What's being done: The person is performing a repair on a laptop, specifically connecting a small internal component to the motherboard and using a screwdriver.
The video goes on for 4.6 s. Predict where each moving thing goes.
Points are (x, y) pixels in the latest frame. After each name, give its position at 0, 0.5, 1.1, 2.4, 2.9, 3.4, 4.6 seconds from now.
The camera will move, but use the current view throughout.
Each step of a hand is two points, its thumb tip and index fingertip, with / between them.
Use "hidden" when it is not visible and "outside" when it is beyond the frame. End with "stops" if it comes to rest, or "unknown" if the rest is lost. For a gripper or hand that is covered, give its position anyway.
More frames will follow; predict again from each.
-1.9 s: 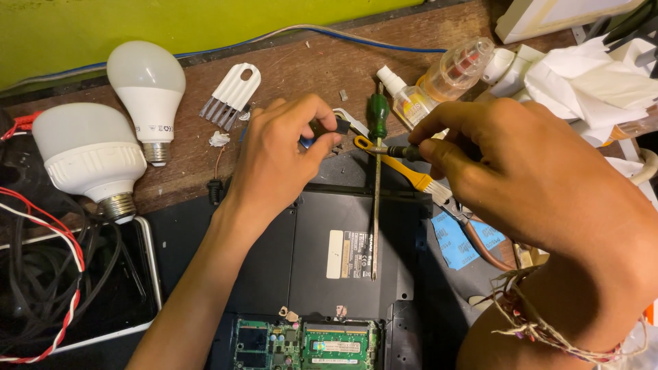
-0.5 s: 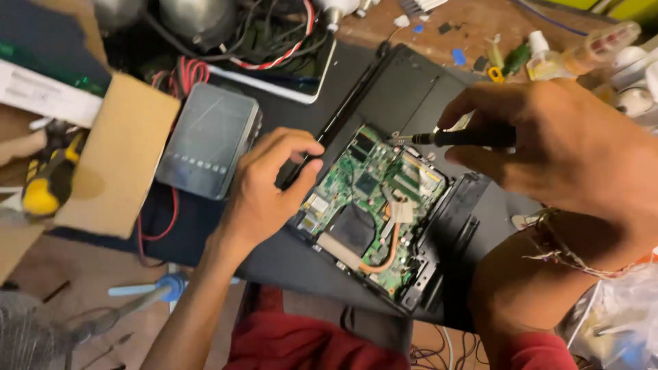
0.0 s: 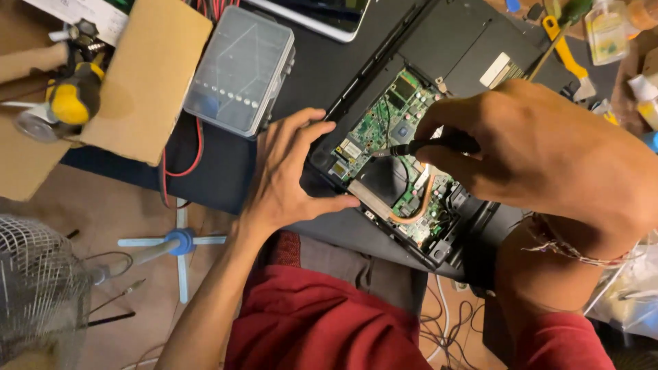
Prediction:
black precision screwdriver: (424, 147) (403, 152) (388, 155) (384, 156) (383, 156) (383, 154) (389, 150)
left hand: (358, 201)/(335, 127) (358, 195)/(348, 160) (359, 192)/(348, 159) (358, 189)/(348, 158) (357, 189)/(347, 159) (357, 187)/(347, 156) (344, 169)/(340, 161)
right hand: (440, 162)/(431, 152) (420, 154)/(430, 152) (410, 149)/(433, 158) (401, 148)/(424, 156) (402, 147)/(431, 159) (406, 150)/(424, 153) (414, 159)/(404, 148)

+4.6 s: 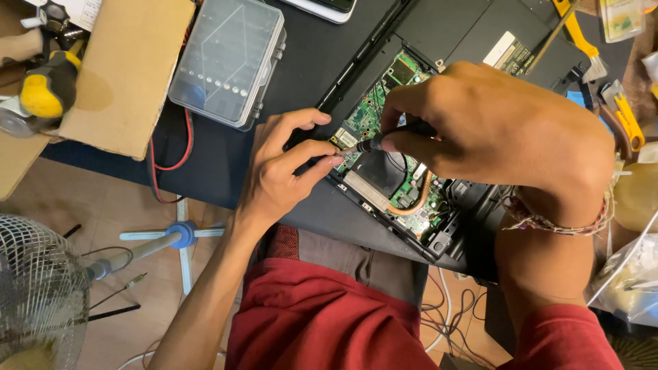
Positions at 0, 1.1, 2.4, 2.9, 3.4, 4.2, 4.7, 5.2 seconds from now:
black precision screwdriver: (382, 141) (385, 137) (386, 139) (373, 148) (358, 144) (350, 150) (356, 149) (364, 152)
right hand: (410, 149)/(399, 138) (406, 150)/(386, 132) (404, 151)/(392, 139) (381, 152)/(406, 150) (387, 147)/(404, 136) (364, 145)/(393, 137) (370, 157)/(393, 138) (386, 164)/(407, 158)

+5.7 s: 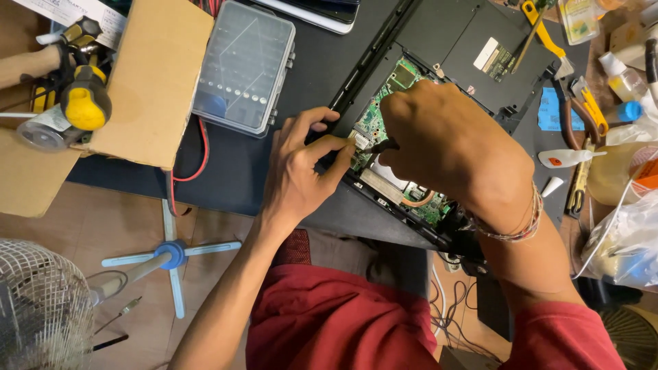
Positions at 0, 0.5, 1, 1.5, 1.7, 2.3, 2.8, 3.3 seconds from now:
black precision screwdriver: (383, 146) (383, 144) (380, 147) (385, 148) (383, 148) (445, 169) (449, 179) (534, 208)
left hand: (349, 152)/(348, 149) (349, 152)/(348, 149) (350, 151)/(348, 148) (351, 152)/(349, 149) (349, 155)/(354, 140) (365, 154)/(368, 150) (390, 146)/(382, 154) (523, 184)/(528, 183)
right hand: (397, 157)/(417, 143) (398, 155)/(416, 140) (389, 158)/(413, 142) (396, 159)/(421, 148) (399, 146)/(421, 143) (461, 173)/(457, 192) (467, 183)/(461, 199) (556, 218)/(527, 222)

